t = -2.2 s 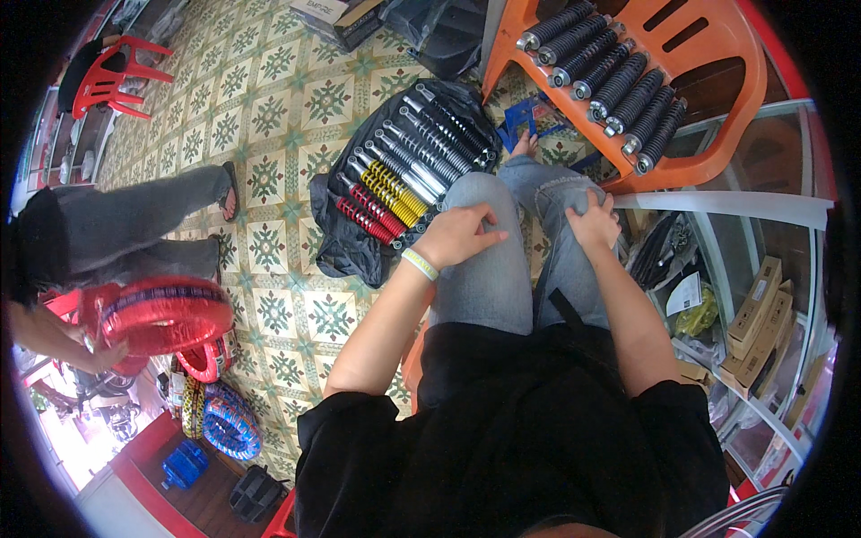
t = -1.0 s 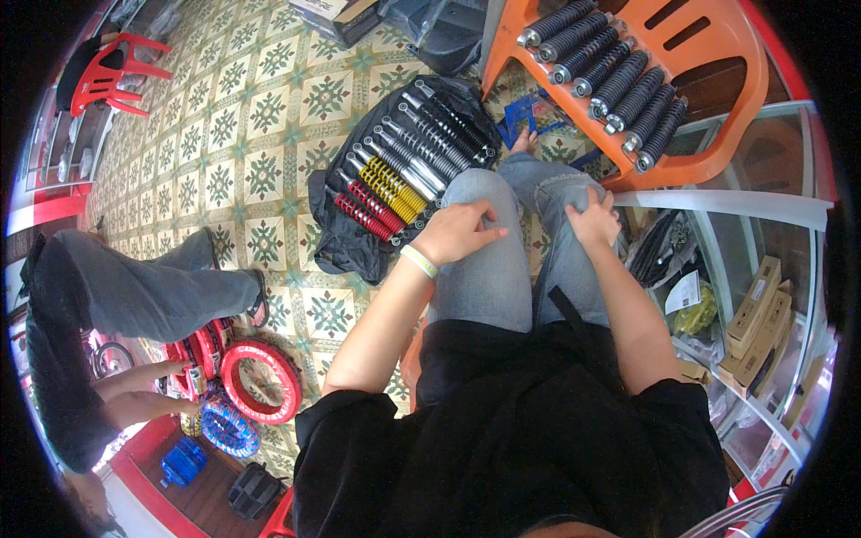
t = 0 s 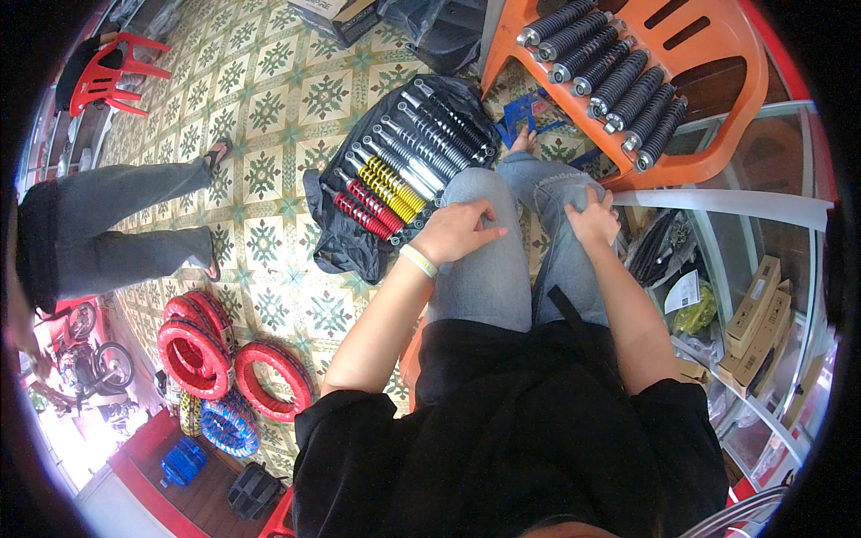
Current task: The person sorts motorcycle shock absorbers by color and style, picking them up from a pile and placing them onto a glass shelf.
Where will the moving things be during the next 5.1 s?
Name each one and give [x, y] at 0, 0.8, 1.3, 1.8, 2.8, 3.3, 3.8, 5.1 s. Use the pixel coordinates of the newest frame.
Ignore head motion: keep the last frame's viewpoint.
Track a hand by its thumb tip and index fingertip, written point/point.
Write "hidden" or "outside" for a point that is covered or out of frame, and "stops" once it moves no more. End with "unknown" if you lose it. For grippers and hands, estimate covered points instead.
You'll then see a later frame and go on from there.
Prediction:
left hand: [502, 231]/[488, 217] [503, 232]/[488, 218] [503, 232]/[488, 217] [503, 232]/[488, 219] [503, 233]/[489, 217] [504, 229]/[489, 215] [477, 220]/[466, 209] [435, 232]/[442, 240]
right hand: [571, 208]/[593, 188] [571, 208]/[593, 187] [571, 208]/[593, 187] [570, 208]/[593, 188] [570, 208]/[593, 188] [570, 206]/[591, 186] [487, 182]/[487, 178] [495, 151]/[493, 159]

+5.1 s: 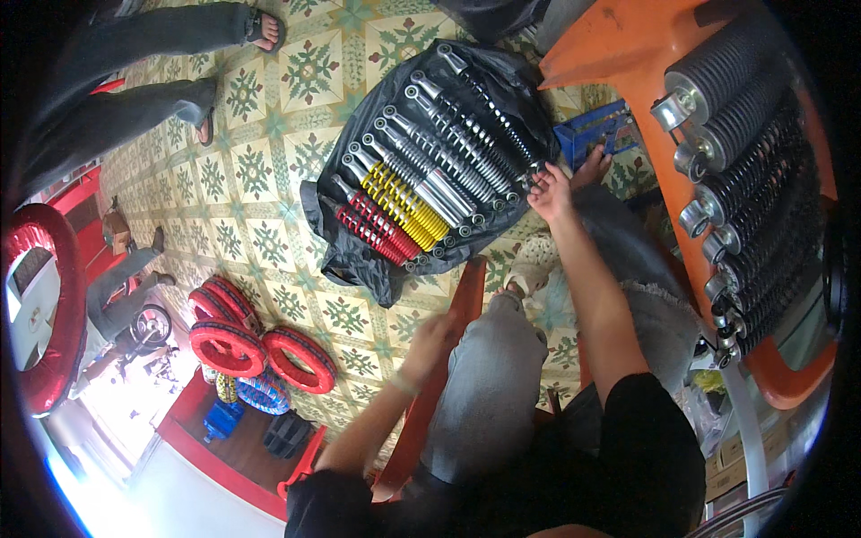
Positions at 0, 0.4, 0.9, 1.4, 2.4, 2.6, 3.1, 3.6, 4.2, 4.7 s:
pair of black shock absorbers with silver eyelets: [482, 118] [485, 121] [462, 124] [431, 170] outside outside outside hidden hidden hidden
left hand: [445, 312]/[455, 315] [473, 168]/[520, 170] [432, 127]/[492, 92] [370, 148]/[453, 98] outside outside unknown
right hand: [548, 163]/[544, 174] [560, 165]/[555, 178] [550, 193]/[537, 206] [606, 291]/[588, 316] outside/[571, 536] outside outside outside unknown

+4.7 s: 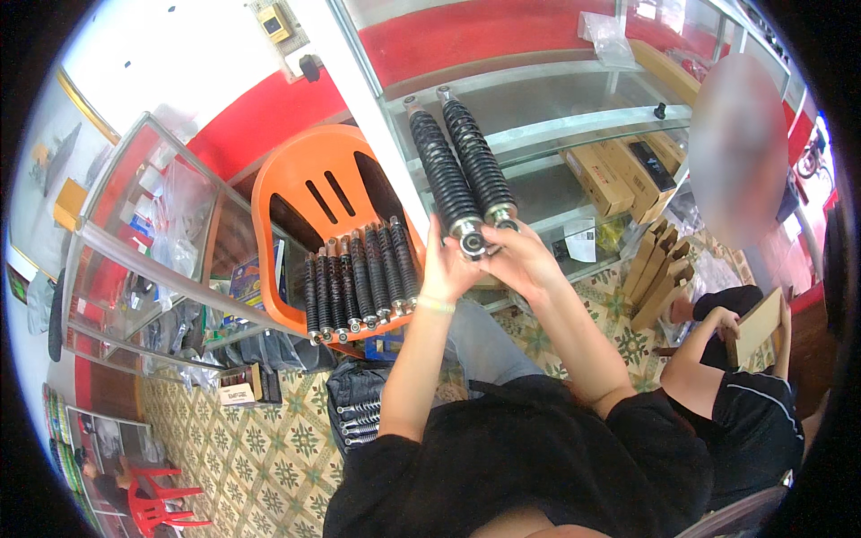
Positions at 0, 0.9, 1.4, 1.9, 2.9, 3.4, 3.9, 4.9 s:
pair of black shock absorbers with silver eyelets: [459, 164] [453, 130] [453, 123] [428, 132] [436, 136] stops
pair of black coil shock absorbers: [396, 261] [396, 261] [396, 261] [396, 261] [396, 261] [396, 261] [402, 286] [412, 362]
left hand: [431, 210]/[479, 203] [442, 198]/[429, 171] [446, 184]/[439, 158] [489, 245]/[462, 209] [401, 369]/[414, 362] [402, 364]/[418, 360] [405, 359]/[425, 355] [403, 350]/[432, 336]
right hand: [488, 226]/[474, 209] [444, 174]/[453, 154] [449, 155]/[452, 146] [471, 149]/[478, 139] [417, 332]/[420, 322] [411, 330]/[421, 326] [415, 349]/[427, 347] [425, 440]/[441, 427]

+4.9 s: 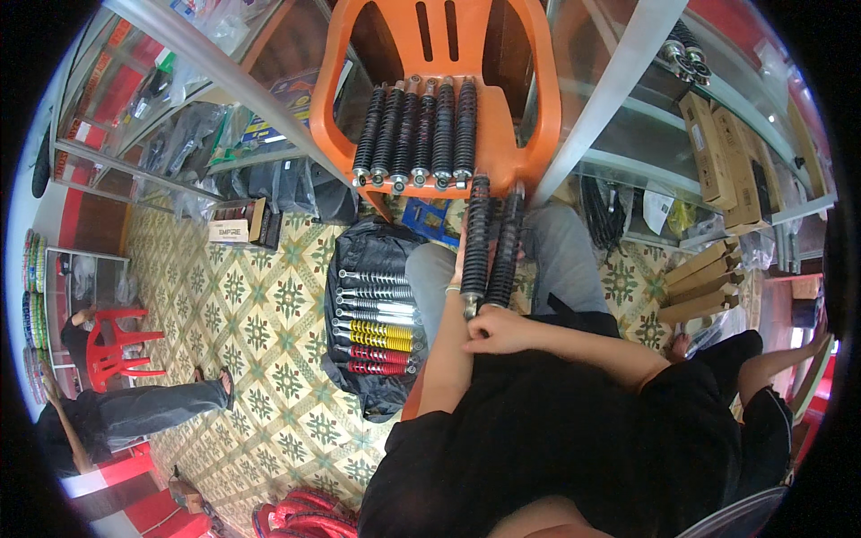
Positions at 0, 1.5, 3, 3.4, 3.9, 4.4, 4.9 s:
pair of black coil shock absorbers: [491, 247] [584, 244] [763, 153] [757, 128] [750, 115] [728, 88] [721, 63]
left hand: [464, 229]/[498, 226] [510, 219]/[596, 206] [725, 131]/[714, 123] [733, 239]/[763, 204] [727, 213]/[750, 193] [731, 189]/[747, 165] [724, 145]/[738, 122]
right hand: [466, 349]/[487, 339] [560, 362]/[532, 299] [777, 243]/[756, 204] [765, 208]/[757, 181] [757, 181]/[748, 153] [733, 119]/[693, 84] [732, 115]/[729, 97]

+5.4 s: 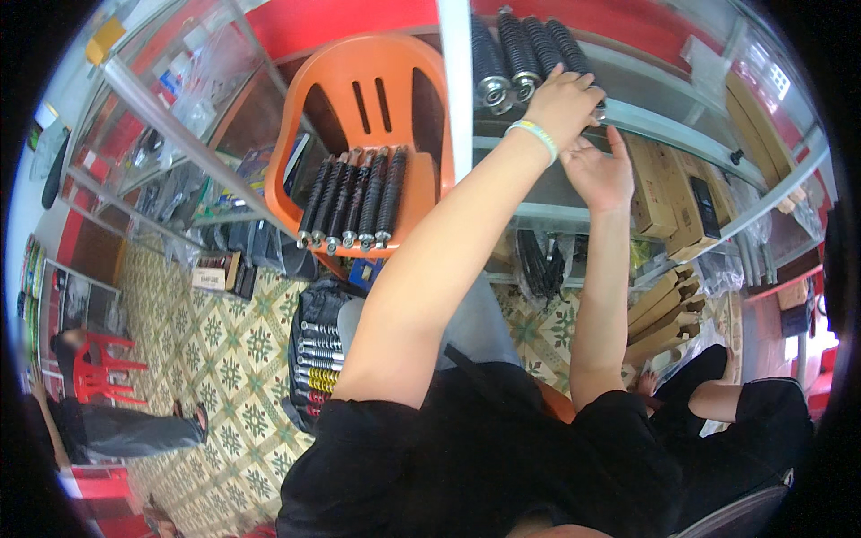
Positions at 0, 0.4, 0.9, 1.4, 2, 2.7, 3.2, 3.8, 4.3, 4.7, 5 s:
pair of black coil shock absorbers: [383, 196] [383, 196] [383, 196] [377, 198] [380, 233] [376, 285] [451, 375] [662, 248] [652, 182] [646, 141] [644, 132]
left hand: [594, 121]/[600, 95] [608, 186]/[611, 159] [391, 261]/[386, 251] [406, 276]/[387, 266] [420, 305]/[404, 319] [424, 377]/[412, 383] [493, 500]/[462, 484] [637, 416]/[639, 397] [675, 302]/[681, 290] [682, 242]/[678, 225] [687, 231]/[680, 215]
right hand: [609, 127]/[578, 115] [534, 218]/[500, 207] [452, 286]/[436, 296] [416, 275]/[406, 284] [419, 240]/[375, 252] [410, 277]/[372, 293] [506, 316]/[432, 323] [699, 218]/[620, 189] [679, 160]/[613, 142] [684, 145]/[632, 114] [700, 161]/[664, 130]

